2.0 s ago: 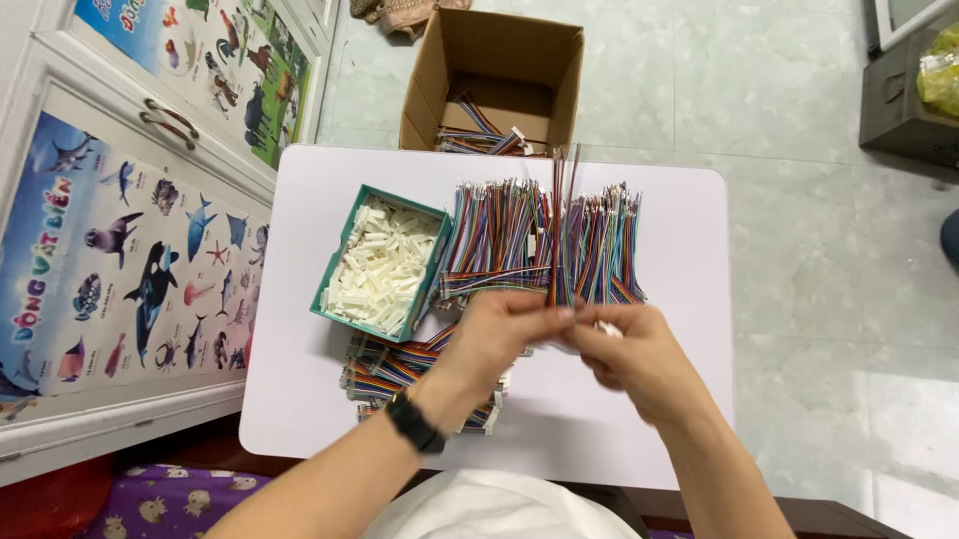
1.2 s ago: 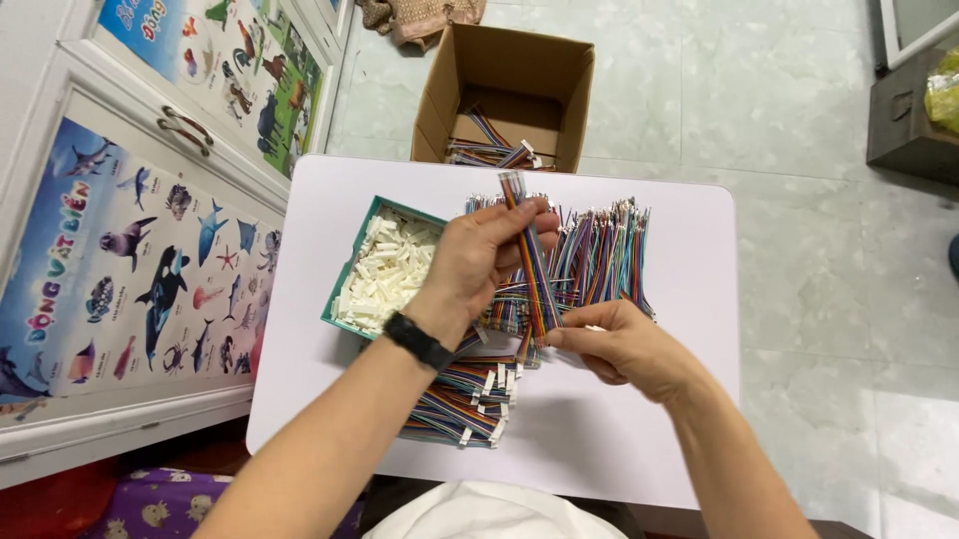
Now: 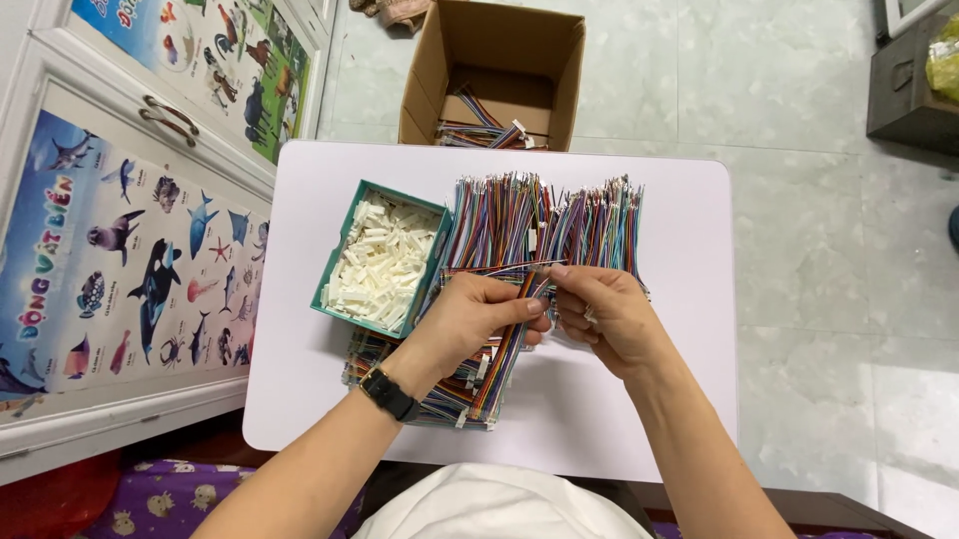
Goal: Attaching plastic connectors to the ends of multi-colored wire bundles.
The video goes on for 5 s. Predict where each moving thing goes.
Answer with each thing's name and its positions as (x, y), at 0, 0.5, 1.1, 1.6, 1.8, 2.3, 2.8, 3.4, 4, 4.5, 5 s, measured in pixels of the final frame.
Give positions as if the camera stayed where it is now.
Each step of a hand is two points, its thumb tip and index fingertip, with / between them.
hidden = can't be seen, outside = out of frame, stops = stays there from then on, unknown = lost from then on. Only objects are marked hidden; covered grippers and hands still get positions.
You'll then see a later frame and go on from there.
rainbow ribbon cable: (509, 347) (507, 364) (499, 371) (497, 378) (490, 368) (479, 371) (481, 384) (457, 387) (456, 389) (455, 390) (456, 405)
handful of white plastic connectors: hidden hidden hidden hidden hidden (573, 366) (583, 382) (588, 394) (590, 397) (582, 364) (577, 364)
left hand: (535, 308)/(540, 307) (538, 321)/(540, 325) (531, 334)/(533, 339) (531, 341)/(531, 347) (528, 315)/(530, 323) (523, 331)/(529, 333) (534, 359)/(541, 354) (518, 380)/(524, 385) (520, 379)/(524, 385) (514, 377)/(522, 379) (519, 375)/(529, 387)
right hand: (557, 268)/(561, 295) (550, 267)/(550, 306) (542, 294)/(546, 315) (538, 292)/(545, 323) (537, 290)/(532, 305) (551, 330)/(542, 315) (555, 341)/(544, 331) (555, 365)/(538, 350) (554, 365)/(539, 349) (543, 365)/(539, 355) (540, 366)/(538, 355)

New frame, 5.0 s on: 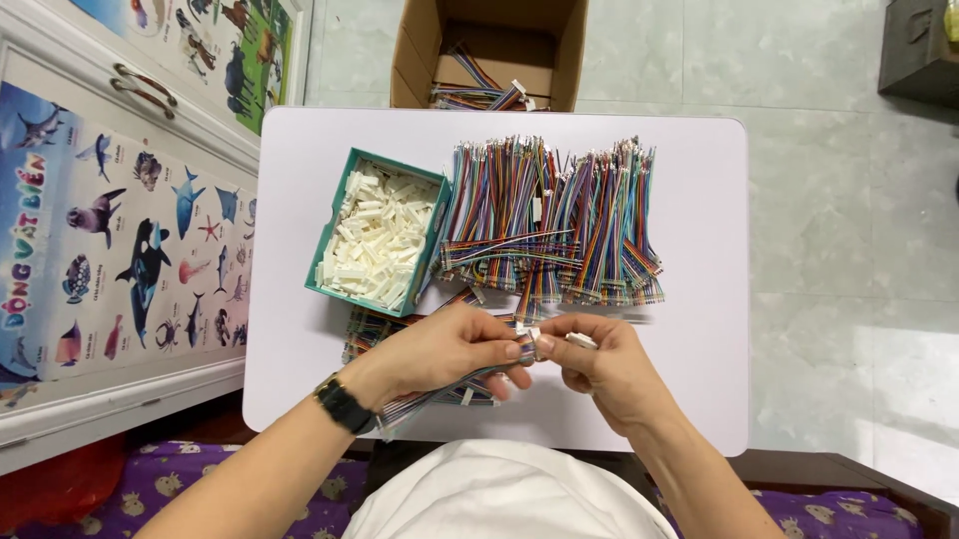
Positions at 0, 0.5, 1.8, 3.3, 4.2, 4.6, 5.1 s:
rainbow ribbon cable: (456, 386) (504, 341) (506, 333) hidden hidden hidden hidden
rainbow ribbon cable: hidden hidden hidden (601, 232) (543, 285) (520, 369) (514, 380)
handful of white plastic connectors: (580, 341) (568, 340) (567, 337) hidden (595, 360) hidden hidden
left hand: (520, 355)/(530, 367) (517, 347)/(509, 373) (512, 341)/(508, 355) (611, 272)/(598, 269) (558, 303)/(564, 311) (562, 320)/(575, 321) (554, 332)/(553, 347)
right hand: (541, 345)/(539, 333) (530, 340)/(526, 328) (528, 329)/(524, 322) (625, 277)/(621, 314) (552, 368)/(554, 375) (601, 314)/(578, 332) (579, 296)/(556, 313)

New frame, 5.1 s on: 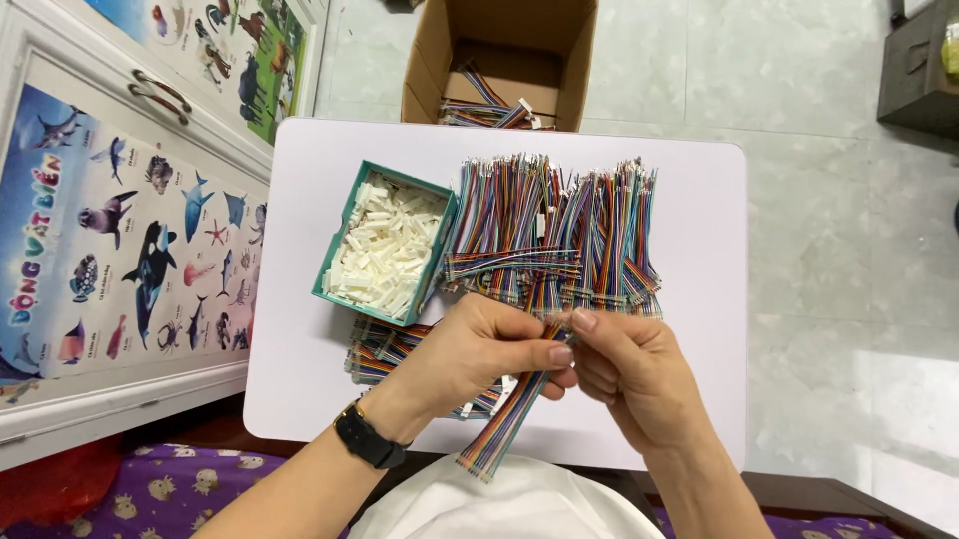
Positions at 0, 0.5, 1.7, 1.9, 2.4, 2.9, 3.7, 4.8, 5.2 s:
rainbow ribbon cable: (520, 398) (517, 400) (486, 418) (483, 413) (462, 408) (461, 407) (459, 394) (488, 397) (489, 396)
handful of white plastic connectors: hidden hidden (583, 386) (580, 401) (600, 409) (601, 409) (598, 375) (581, 382) (585, 381)
white plastic connector: hidden hidden (568, 352) (563, 361) (552, 383) (551, 382) (546, 377) (536, 379) (541, 383)
left hand: (561, 352)/(559, 368) (563, 358)/(558, 371) (538, 390)/(547, 398) (534, 384)/(543, 392) (529, 397)/(532, 411) (527, 398)/(529, 411) (527, 387)/(523, 399) (517, 390)/(501, 413) (512, 387)/(502, 396)
right hand: (585, 318)/(562, 333) (582, 313)/(556, 329) (568, 359)/(550, 326) (556, 373)/(541, 344) (566, 382)/(547, 374) (566, 383)/(549, 372) (555, 382)/(551, 373) (535, 390)/(528, 376) (542, 391)/(536, 382)

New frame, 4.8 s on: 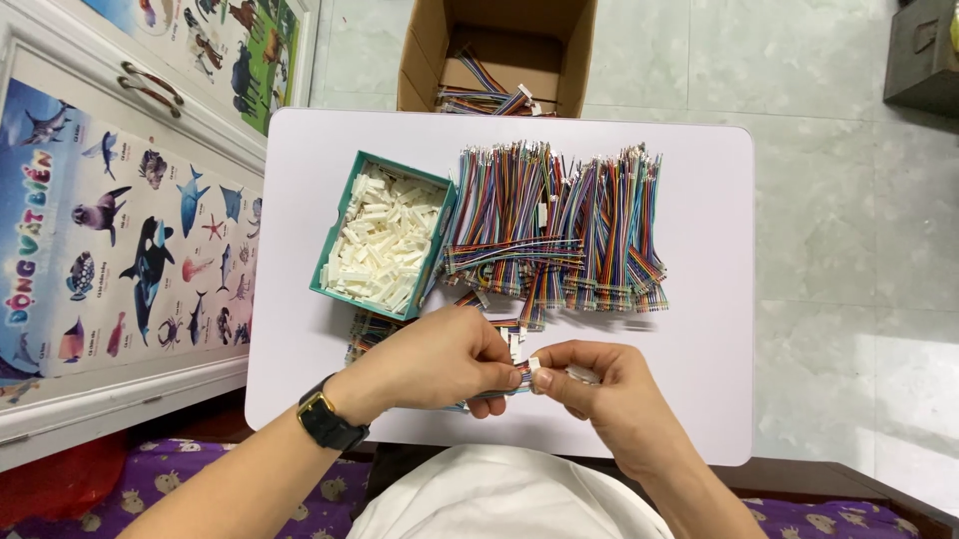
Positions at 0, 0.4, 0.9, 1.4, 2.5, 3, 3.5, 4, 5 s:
rainbow ribbon cable: (487, 391) (487, 390) (481, 395) (510, 389) (515, 362) (505, 355) (499, 363) hidden hidden
handful of white plastic connectors: (581, 374) (585, 374) (585, 374) (577, 373) hidden hidden hidden hidden (597, 395)
left hand: (516, 384)/(500, 407) (510, 382)/(501, 391) (517, 371)/(503, 388) (504, 377)/(482, 383) (515, 373)/(512, 389) (518, 366)/(513, 387) (510, 376)/(502, 392) (526, 353)/(526, 336) (538, 253)/(553, 264)
right hand: (534, 383)/(528, 369) (542, 384)/(536, 375) (549, 379)/(538, 371) (537, 382)/(530, 379) (547, 370)/(540, 358) (544, 361)/(538, 349) (536, 368)/(526, 360) (634, 284)/(637, 285) (543, 389)/(537, 388)

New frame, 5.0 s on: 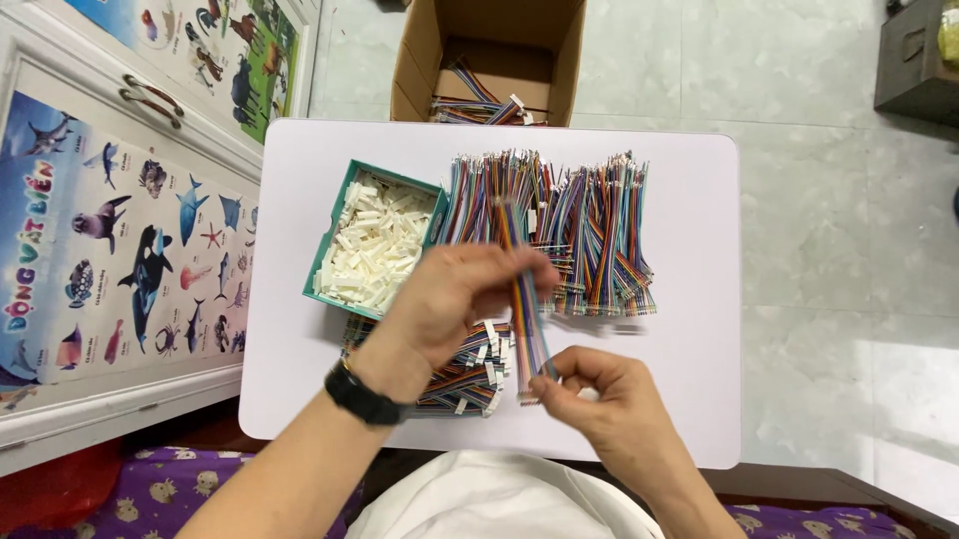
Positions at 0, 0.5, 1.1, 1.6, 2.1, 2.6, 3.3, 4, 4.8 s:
rainbow ribbon cable: (523, 304) (526, 389) (518, 390) (520, 398) (484, 393) (486, 395) (476, 410) (465, 412) (461, 409)
handful of white plastic connectors: (587, 395) hidden hidden hidden (603, 383) (608, 397) (616, 417) (607, 414) (599, 384)
white plastic connector: hidden hidden hidden hidden (581, 346) (544, 379) (557, 377) (554, 383) (551, 385)
left hand: (525, 256)/(540, 267) (564, 354)/(574, 359) (556, 354)/(543, 375) (561, 360)/(563, 374) (532, 361)/(543, 364) (530, 368)/(544, 370) (537, 395)/(544, 404) (530, 399)/(535, 411) (527, 402)/(526, 412)
right hand: (534, 391)/(528, 390) (582, 302)/(563, 326) (589, 312)/(547, 323) (576, 318)/(559, 323) (585, 356)/(569, 325) (548, 390)/(533, 389) (567, 382)/(552, 375) stops

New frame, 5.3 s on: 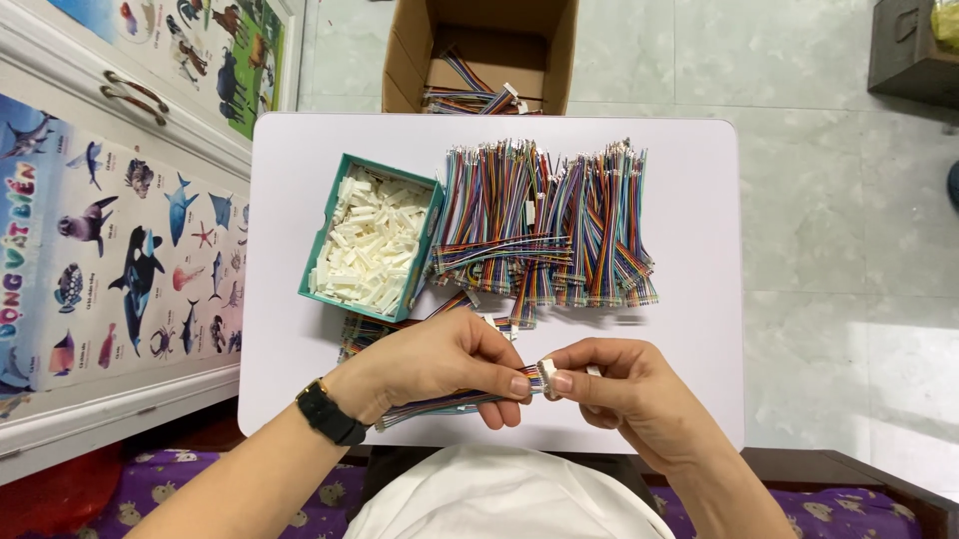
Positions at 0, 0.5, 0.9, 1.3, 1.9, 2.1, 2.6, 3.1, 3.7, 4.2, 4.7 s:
rainbow ribbon cable: (457, 400) (459, 406) (463, 406) (461, 410) (474, 404) (474, 396) (520, 359) (508, 356) (506, 358) (524, 344) (522, 343)
handful of white plastic connectors: (593, 373) (590, 377) (589, 375) (589, 371) (592, 368) (593, 367) (582, 362) (573, 362) (582, 374) (591, 386) (589, 385)
white plastic connector: (547, 379) (547, 386) (542, 378) (538, 376) (531, 381) (542, 365) (539, 357) (532, 354) (527, 358) (543, 339) (542, 337)
left hand: (521, 392)/(521, 403) (520, 400)/(526, 410) (524, 404)/(518, 416) (523, 400)/(517, 413) (524, 398)/(517, 416) (520, 382)/(526, 403) (522, 366)/(504, 391) (516, 363)/(505, 375) (511, 362)/(504, 378) (519, 359)/(519, 351) (520, 359)/(521, 349)
right hand: (557, 384)/(550, 375) (557, 389)/(547, 381) (550, 384)/(544, 379) (545, 383)/(542, 375) (535, 392)/(528, 388) (548, 376)/(544, 363) (547, 366)/(537, 353) (537, 360)/(528, 351) (533, 360)/(525, 354) (555, 336)/(544, 329) (552, 336)/(541, 332)

